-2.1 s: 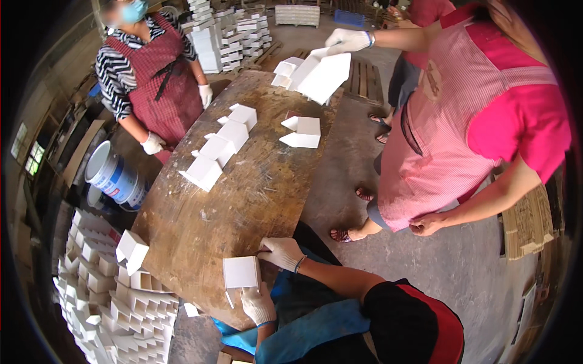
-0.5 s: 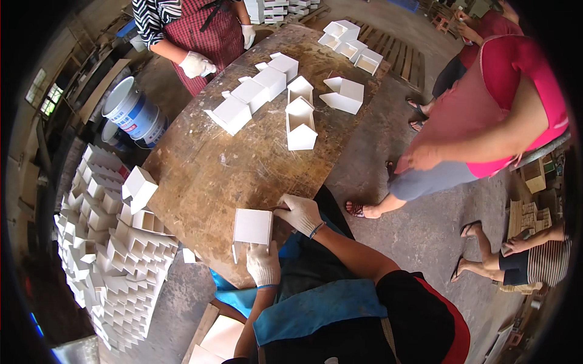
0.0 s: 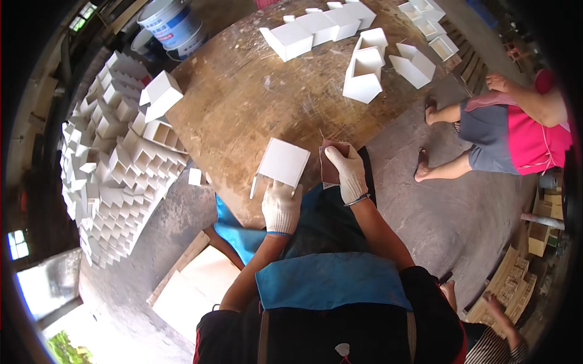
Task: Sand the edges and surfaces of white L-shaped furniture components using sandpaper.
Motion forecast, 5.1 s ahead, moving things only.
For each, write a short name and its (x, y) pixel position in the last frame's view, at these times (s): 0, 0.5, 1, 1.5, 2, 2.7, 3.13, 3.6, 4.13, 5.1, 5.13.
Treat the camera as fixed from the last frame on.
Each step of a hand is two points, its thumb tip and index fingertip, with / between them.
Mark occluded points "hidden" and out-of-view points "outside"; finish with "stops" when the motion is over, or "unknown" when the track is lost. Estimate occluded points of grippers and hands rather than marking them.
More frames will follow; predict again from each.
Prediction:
white house-shaped wooden box: (282, 165) (278, 168) (277, 169) (271, 165) (270, 164) (275, 164) (273, 164) (275, 163) (275, 165) (282, 216) (282, 219)
reddish-brown sandpaper: (331, 162) (310, 166) (305, 174) (317, 154) (313, 156) (314, 157) (314, 157) (315, 157) (306, 178) (315, 192) (315, 192)
left hand: (298, 189)/(292, 184) (297, 189)/(293, 181) (296, 190)/(291, 186) (288, 187)/(281, 182) (287, 186)/(279, 182) (292, 188)/(287, 183) (290, 187)/(284, 180) (291, 187)/(285, 182) (293, 187)/(289, 181) (300, 217)/(296, 211) (299, 219)/(296, 214)
right hand: (326, 151)/(325, 147) (304, 155)/(309, 155) (302, 159)/(306, 158) (314, 141)/(313, 141) (309, 142)/(307, 142) (310, 144)/(308, 142) (309, 143)/(307, 141) (310, 143)/(308, 141) (301, 167)/(304, 164) (302, 196)/(312, 190) (303, 198)/(313, 192)

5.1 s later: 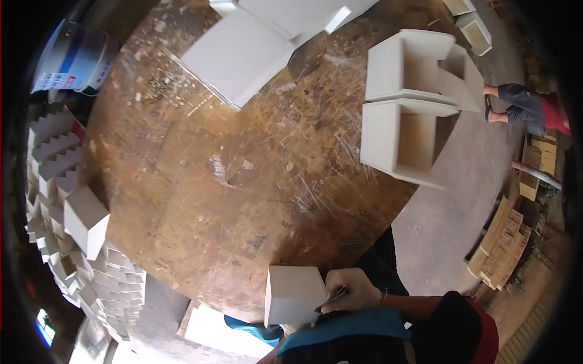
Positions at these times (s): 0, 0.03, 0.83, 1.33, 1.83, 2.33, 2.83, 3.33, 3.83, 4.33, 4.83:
white house-shaped wooden box: (294, 296) (295, 297) (265, 258) (263, 239) (260, 241) (268, 249) (270, 250) (271, 257) (273, 250) (280, 260) (285, 257)
reddish-brown sandpaper: (333, 297) (333, 297) (305, 272) (299, 229) (301, 252) (301, 266) (308, 251) (305, 277) (318, 256) (335, 272) (345, 230)
left hand: (314, 293)/(308, 285) (314, 295)/(308, 287) (290, 275)/(284, 267) (293, 257)/(284, 246) (290, 257)/(282, 250) (295, 266)/(286, 258) (296, 268)/(292, 258) (297, 270)/(289, 261) (304, 267)/(297, 260) (307, 274)/(301, 269) (309, 272)/(302, 267)
right hand: (320, 306)/(329, 293) (322, 310)/(331, 297) (296, 270)/(307, 252) (294, 225)/(304, 211) (295, 251)/(299, 235) (294, 265)/(304, 248) (304, 248)/(313, 235) (295, 279)/(307, 262) (310, 254)/(320, 237) (330, 271)/(333, 257) (339, 227)/(339, 210)

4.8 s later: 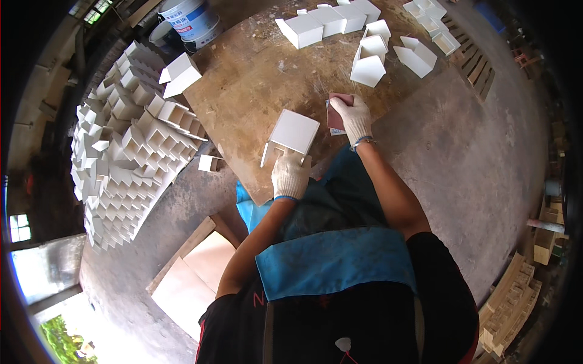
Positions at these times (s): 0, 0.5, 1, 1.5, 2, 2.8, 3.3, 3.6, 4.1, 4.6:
white house-shaped wooden box: (293, 134) (287, 136) (293, 143) (298, 143) (305, 133) (274, 139) (273, 153) (271, 149) (287, 140) (273, 150)
reddish-brown sandpaper: (337, 112) (315, 130) (339, 132) (334, 139) (337, 144) (316, 138) (303, 148) (297, 142) (324, 143) (305, 158)
left hand: (307, 158)/(302, 161) (307, 160)/(300, 162) (242, 145)/(247, 131) (288, 147)/(285, 146) (293, 106)/(294, 120) (251, 121)/(257, 124) (253, 136)/(260, 138) (253, 132)/(259, 134) (268, 127)/(277, 125) (244, 141)/(234, 125)
right hand: (331, 98)/(334, 99) (307, 119)/(314, 115) (334, 118)/(334, 117) (327, 127)/(334, 125) (333, 128)/(331, 127) (309, 126)/(306, 124) (289, 140)/(287, 142) (283, 132)/(282, 133) (319, 129)/(316, 128) (295, 149)/(296, 147)

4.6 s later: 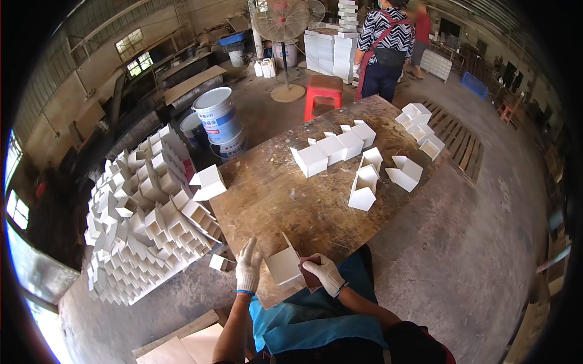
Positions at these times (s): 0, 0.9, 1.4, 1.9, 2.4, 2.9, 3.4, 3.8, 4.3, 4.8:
white house-shaped wooden box: (283, 264) (289, 264) (289, 266) (290, 264) (291, 250) (283, 264) (284, 262) (285, 260) (280, 253) (290, 271)
reddish-brown sandpaper: (311, 273) (315, 273) (300, 252) (335, 272) (342, 254) (326, 239) (315, 257) (320, 270) (322, 254) (319, 257)
left hand: (260, 254)/(252, 240) (277, 258)/(278, 254) (277, 256)/(277, 253) (289, 244)/(278, 248) (275, 229)/(280, 241) (254, 243)/(273, 241) (254, 245)/(276, 241) (253, 245)/(272, 244) (260, 256)/(273, 252) (293, 259)/(291, 257)
right hand: (302, 265)/(303, 263) (307, 265)/(309, 264) (293, 244)/(296, 244) (328, 262)/(328, 261) (339, 242)/(336, 239) (318, 227)/(322, 226) (307, 247)/(310, 243) (312, 261)/(315, 259) (316, 243)/(317, 240) (313, 248)/(312, 245)

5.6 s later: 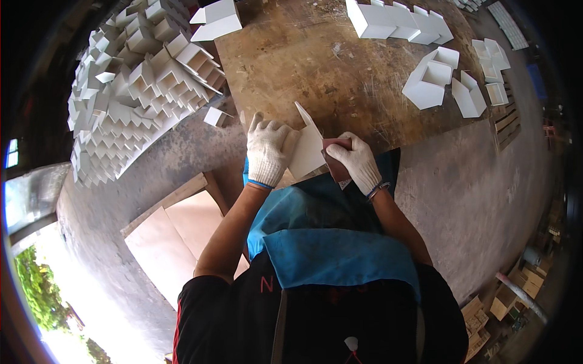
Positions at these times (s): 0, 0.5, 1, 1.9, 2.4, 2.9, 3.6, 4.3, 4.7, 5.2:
white house-shaped wooden box: (306, 148) (309, 148) (313, 148) (300, 123) (300, 122) (310, 129) (300, 136) (325, 142) stops
reddish-brown sandpaper: (337, 159) (322, 129) (359, 158) (318, 112) (327, 133) (346, 153) (322, 120) (352, 113) (349, 111) (345, 114)
pair of white house-shaped wooden boxes: (431, 77) (431, 77) (431, 77) (431, 77) (431, 77) (431, 77) (431, 77) (432, 79) (415, 72) (473, 51)
left hand: (293, 135)/(292, 135) (299, 131)/(295, 132) (329, 122)/(303, 129) (292, 108)/(294, 110) (292, 105)/(295, 105) (285, 122)/(292, 110) (278, 121)/(276, 106) (424, 70)/(447, 68) (413, 63)/(411, 58) (463, 42)/(461, 38)
right hand: (327, 147)/(331, 147) (315, 119)/(318, 122) (358, 144)/(355, 139) (311, 102)/(312, 102) (320, 120)/(318, 120) (343, 140)/(342, 140) (317, 108)/(321, 108) (346, 112)/(355, 117) (344, 113)/(351, 117) (340, 115)/(347, 121)

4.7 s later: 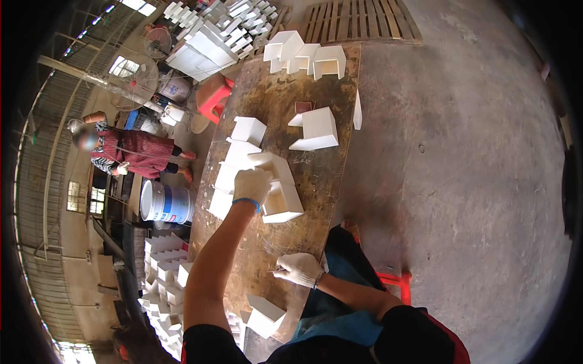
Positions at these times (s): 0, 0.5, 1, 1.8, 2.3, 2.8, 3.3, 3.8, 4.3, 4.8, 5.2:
reddish-brown sandpaper: (278, 268) (279, 271) hidden hidden hidden hidden hidden hidden (287, 263) (299, 251) (328, 233)
pair of white house-shaped wooden boxes: (276, 187) (255, 117) (277, 85) (310, 49) (311, 52) (267, 93) (281, 95) stops
white house-shaped wooden box: (316, 129) (316, 129) (316, 129) (316, 129) (316, 129) (316, 129) (316, 129) (317, 131) (218, 196) (204, 256) (258, 260)
left hand: (267, 185)/(263, 183) (246, 128)/(243, 125) (272, 93)/(271, 93) (306, 57)/(303, 56) (307, 56)/(302, 55) (260, 101)/(257, 98) (275, 101)/(274, 98) (307, 152)/(301, 140) (211, 223)/(211, 212) (200, 273)/(201, 260) (269, 275)/(269, 269)
right hand: (276, 274)/(283, 269) (276, 278)/(285, 272) (278, 284)/(285, 280) (280, 280)/(286, 277) (286, 273)/(291, 271) (278, 288)/(282, 285) (281, 284)/(283, 282) (280, 283)/(287, 279) (280, 266)/(288, 259) (286, 245)/(289, 242) (318, 224)/(320, 217)

